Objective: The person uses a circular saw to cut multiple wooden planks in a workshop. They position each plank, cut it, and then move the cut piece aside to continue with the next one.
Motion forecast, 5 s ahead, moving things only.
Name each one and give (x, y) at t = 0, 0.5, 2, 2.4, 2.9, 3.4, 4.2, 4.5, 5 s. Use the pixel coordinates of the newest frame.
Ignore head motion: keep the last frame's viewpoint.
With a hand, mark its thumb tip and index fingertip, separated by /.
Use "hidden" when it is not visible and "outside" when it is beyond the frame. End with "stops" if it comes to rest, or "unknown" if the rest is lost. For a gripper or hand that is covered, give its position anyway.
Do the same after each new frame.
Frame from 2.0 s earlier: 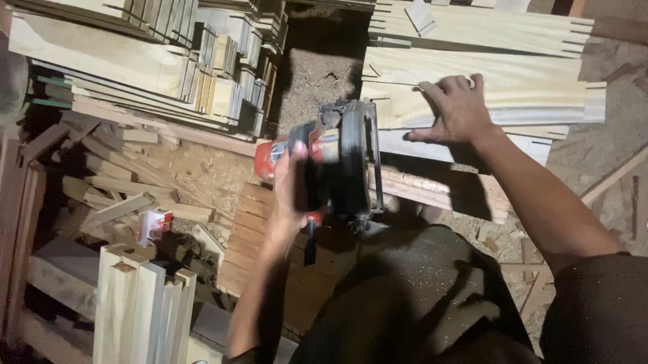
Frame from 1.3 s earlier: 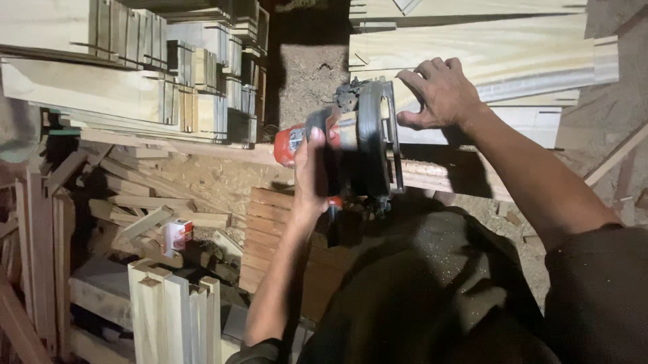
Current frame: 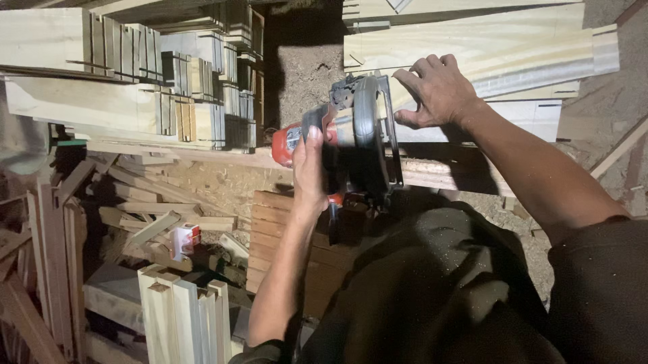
red and grey circular saw: (344, 139) (343, 134) (336, 120) (336, 114) (333, 102) (314, 92) (300, 164) (307, 176) (329, 165)
pale slotted wooden plank: (491, 73) (490, 72) (490, 76) (489, 79) (489, 78) (484, 79) (497, 94) (503, 89) (497, 80)
left hand: (312, 128)/(332, 143) (310, 125)/(330, 114) (305, 106)/(325, 102) (304, 99)/(320, 90) (297, 86)/(317, 104) (273, 70)/(299, 84) (262, 159)/(292, 168) (271, 167)/(297, 162) (299, 161)/(330, 156)
right hand: (397, 119)/(401, 79) (395, 122)/(400, 78) (396, 122)/(401, 83) (397, 123)/(399, 81) (397, 125)/(400, 83) (402, 119)/(400, 81) (455, 143)/(446, 93) (461, 106)/(461, 73) (420, 106)/(423, 73)

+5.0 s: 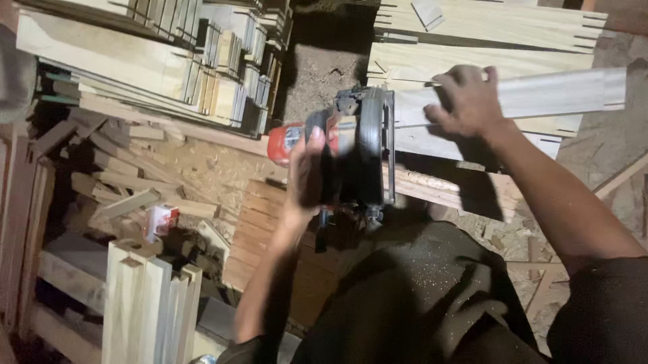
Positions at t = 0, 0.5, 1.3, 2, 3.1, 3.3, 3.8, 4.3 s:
red and grey circular saw: (339, 150) (362, 142) (368, 139) (365, 133) (365, 120) (367, 116) (363, 113) (362, 109)
left hand: (313, 140)/(341, 142) (333, 127)/(355, 120) (339, 122)/(355, 111) (337, 115)/(360, 126) (334, 101)/(350, 99) (336, 99)/(352, 90) (330, 96)/(347, 92) (330, 90)/(348, 90)
right hand: (427, 113)/(433, 84) (410, 125)/(420, 82) (411, 126)/(418, 84) (409, 127)/(418, 88) stops

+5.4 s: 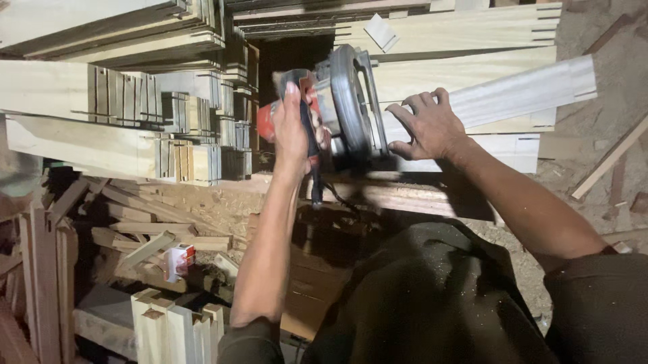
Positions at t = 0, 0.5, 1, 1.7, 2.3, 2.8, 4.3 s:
red and grey circular saw: (324, 111) (296, 180) (278, 232) (289, 230) (290, 234) (296, 236) (302, 254)
pale slotted wooden plank: (480, 104) (487, 110) (477, 118) (490, 154) outside outside hidden
left hand: (287, 87)/(311, 104) (254, 165)/(286, 165) (258, 233)/(263, 215) (277, 226)/(275, 210) (258, 220)/(284, 226) (266, 230)/(280, 212) (260, 252)/(285, 235)
right hand: (392, 148)/(393, 109) (395, 133)/(385, 108) (445, 155)/(450, 98) (489, 193)/(510, 141) outside outside (437, 188)/(426, 151)

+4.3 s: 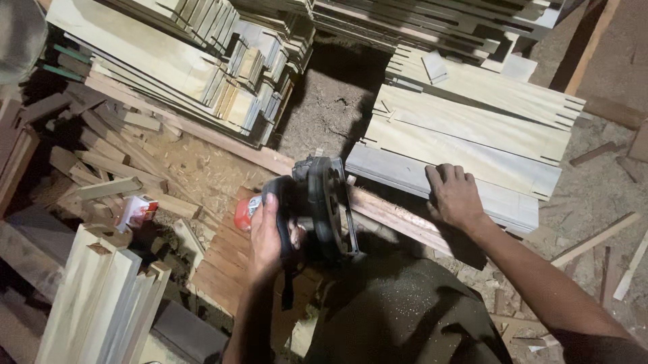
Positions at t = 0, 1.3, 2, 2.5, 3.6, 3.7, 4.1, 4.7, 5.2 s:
red and grey circular saw: (304, 212) (297, 216) (345, 175) (364, 163) (365, 157) (365, 156) (367, 153) (368, 150) (367, 147)
greyish-white slotted wooden plank: (441, 187) (481, 147) (491, 149) (498, 153) stops
left hand: (267, 195)/(292, 192) (257, 202)/(281, 189) (316, 157)/(341, 169) (342, 141)/(359, 155) (348, 135)/(363, 136) (346, 138)/(359, 133) (349, 134)/(362, 130) (349, 129)/(365, 128) (347, 125)/(363, 127)
right hand: (430, 204)/(432, 168) (454, 161)/(454, 136) (410, 154)/(424, 121) (405, 160)/(420, 126) stops

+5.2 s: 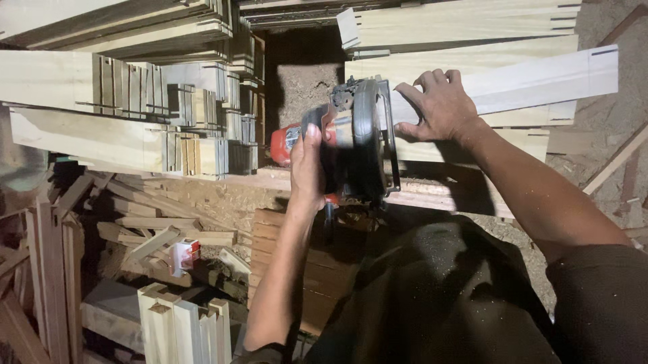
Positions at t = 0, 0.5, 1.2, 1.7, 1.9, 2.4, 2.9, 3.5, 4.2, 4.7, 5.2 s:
red and grey circular saw: (342, 140) (341, 136) (339, 130) (337, 123) (336, 120) (337, 110) (332, 95) (302, 151) (307, 189) (319, 200) (310, 198)
greyish-white slotted wooden plank: (495, 88) (495, 90) (493, 92) (493, 91) (492, 91) (493, 92) (490, 91) (491, 95) (512, 89) (519, 107) (496, 92)
small grey wood offcut: hidden hidden hidden hidden hidden hidden hidden (375, 114) (391, 110) outside outside
left hand: (310, 128)/(333, 118) (308, 121)/(332, 120) (304, 122)/(327, 121) (306, 110)/(324, 100) (305, 103)/(324, 94) (302, 95)/(322, 111) (296, 65)/(317, 87) (260, 142)/(287, 144) (272, 183)/(293, 159) (323, 222)/(294, 177) (317, 230)/(281, 173)
right hand: (396, 130)/(402, 87) (395, 132)/(401, 91) (395, 134)/(400, 90) (396, 131)/(398, 90) (396, 131)/(399, 90) (396, 131)/(399, 90) (396, 132)/(397, 91) (399, 122)/(394, 91) (386, 138)/(391, 91) (403, 75)/(410, 60) (428, 149)/(422, 96)

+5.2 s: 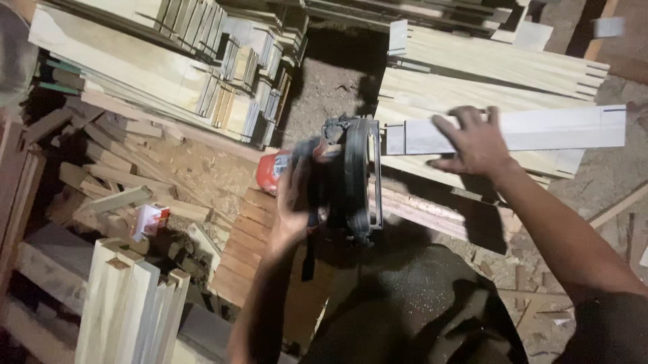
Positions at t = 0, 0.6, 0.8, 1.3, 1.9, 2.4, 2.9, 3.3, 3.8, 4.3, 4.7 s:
red and grey circular saw: (326, 177) (330, 181) (334, 181) (335, 186) (333, 192) (357, 176) (376, 152) (375, 150) (375, 147) stops
greyish-white slotted wooden plank: (504, 131) (504, 175) (504, 180) (524, 165) (524, 137) (509, 137) stops
left hand: (326, 208)/(305, 147) (299, 163)/(324, 152) (302, 162)/(326, 152) (307, 164)/(331, 156) (302, 178)/(324, 160) (353, 193)/(351, 163) (351, 142)/(373, 139) (352, 131)/(371, 129) (350, 129)/(367, 139) (354, 125)/(374, 124) (356, 122)/(373, 125)
right hand: (432, 168)/(439, 119) (472, 195)/(508, 142) (471, 201)/(507, 147) (476, 169)/(503, 123) (468, 119)/(469, 101) (422, 139)/(438, 106) (419, 142)/(434, 106) stops

